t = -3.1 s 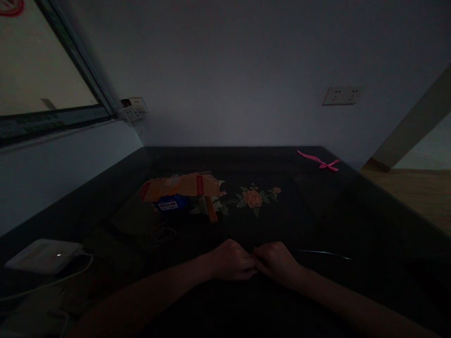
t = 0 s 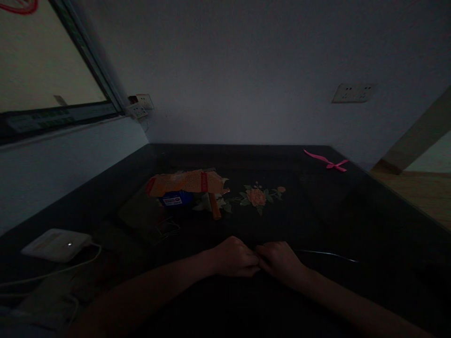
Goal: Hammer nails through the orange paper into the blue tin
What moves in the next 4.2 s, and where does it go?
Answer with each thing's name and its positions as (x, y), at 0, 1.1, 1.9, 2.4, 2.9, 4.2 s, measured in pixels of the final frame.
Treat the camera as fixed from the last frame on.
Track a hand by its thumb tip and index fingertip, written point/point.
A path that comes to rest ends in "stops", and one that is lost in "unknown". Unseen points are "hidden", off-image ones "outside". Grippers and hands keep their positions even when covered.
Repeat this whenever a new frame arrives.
left hand: (256, 270)/(252, 267) (256, 269)/(252, 267) (256, 270)/(252, 266) (256, 270)/(252, 266) (255, 269)/(252, 267) (183, 194)/(188, 166)
right hand: (257, 263)/(258, 260) (256, 263)/(257, 259) (256, 263)/(257, 259) (257, 263)/(258, 259) (257, 264)/(257, 259) (212, 210)/(213, 202)

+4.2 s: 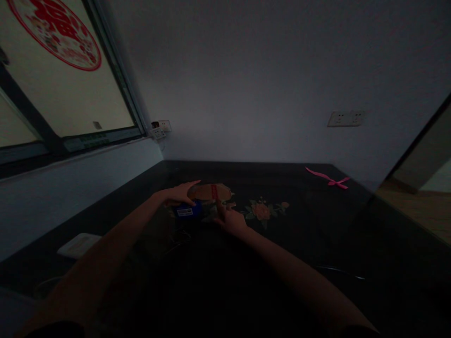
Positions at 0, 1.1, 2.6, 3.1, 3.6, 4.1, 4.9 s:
orange paper sheet: (204, 192) (244, 204) (264, 214) (264, 214) (264, 214) (269, 215) (279, 221)
blue tin: (188, 210) (225, 219) (249, 229) (249, 229) (249, 229) (251, 231) (262, 235)
wooden-handled hammer: (221, 210) (291, 228) (312, 245) (311, 245) (312, 246) (313, 245) (324, 255)
left hand: (194, 205)/(200, 181) (231, 220)/(238, 191) (222, 278)/(247, 266) (265, 279)/(284, 267) (255, 229)/(261, 201) (255, 229)/(256, 200) (268, 231)/(269, 200)
right hand: (219, 221)/(221, 214) (299, 252)/(294, 236) (314, 258)/(307, 242) (314, 258)/(307, 241) (314, 258)/(307, 241) (317, 262)/(309, 239) (329, 280)/(320, 254)

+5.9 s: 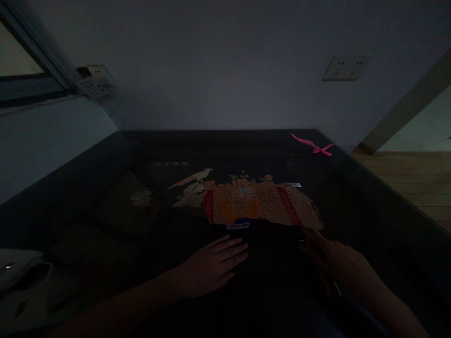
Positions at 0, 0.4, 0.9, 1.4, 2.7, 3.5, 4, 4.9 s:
wooden-handled hammer: (309, 236) (308, 236) (309, 237) (308, 236) (309, 236) (309, 235) (307, 235) (321, 232)
thin metal nail: hidden hidden hidden hidden hidden (224, 266) (220, 190) (222, 194)
left hand: (231, 275)/(249, 256) (231, 273)/(250, 261) (220, 250)/(229, 244) (209, 263)/(210, 264) (219, 268)/(227, 271) (222, 270)/(223, 271) (218, 185)/(217, 185) (220, 193)/(221, 192)
right hand: (307, 245)/(302, 237) (306, 245)/(301, 237) (307, 245)/(301, 234) (306, 245)/(303, 235) (308, 246)/(303, 236) (308, 245)/(302, 234) (305, 248)/(300, 234) (318, 242)/(311, 234)

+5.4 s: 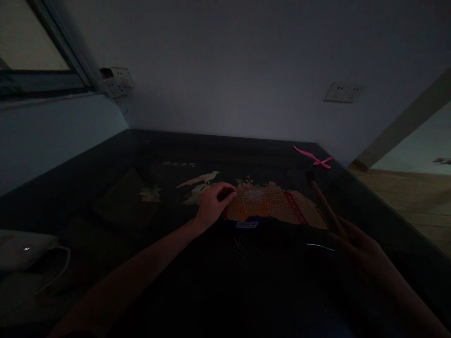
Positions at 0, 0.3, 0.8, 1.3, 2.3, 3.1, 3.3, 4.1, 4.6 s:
wooden-handled hammer: (328, 210) (351, 193) (274, 204) (275, 205) (276, 207) (273, 214) (274, 216) (275, 211) (272, 216)
right hand: (333, 231)/(332, 219) (363, 232)/(356, 212) (297, 247)/(285, 222) unknown

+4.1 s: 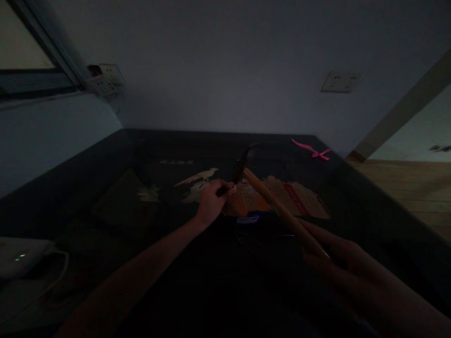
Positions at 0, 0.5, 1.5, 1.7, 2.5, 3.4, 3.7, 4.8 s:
wooden-handled hammer: (276, 204) (273, 209) (300, 198) (293, 200) stops
thin metal nail: hidden hidden hidden hidden hidden (252, 259) (255, 260) (266, 264)
left hand: (233, 190)/(233, 190) (234, 190)/(234, 191) (233, 190)/(233, 185) (233, 190)/(233, 189) (236, 258)/(239, 255) (240, 251)/(241, 254) (249, 257)/(253, 260) (264, 267)/(266, 267)
right hand: (302, 255)/(288, 222) (298, 252)/(285, 222) (308, 237)/(298, 217) (302, 241)/(293, 219) (306, 238)/(296, 217) stops

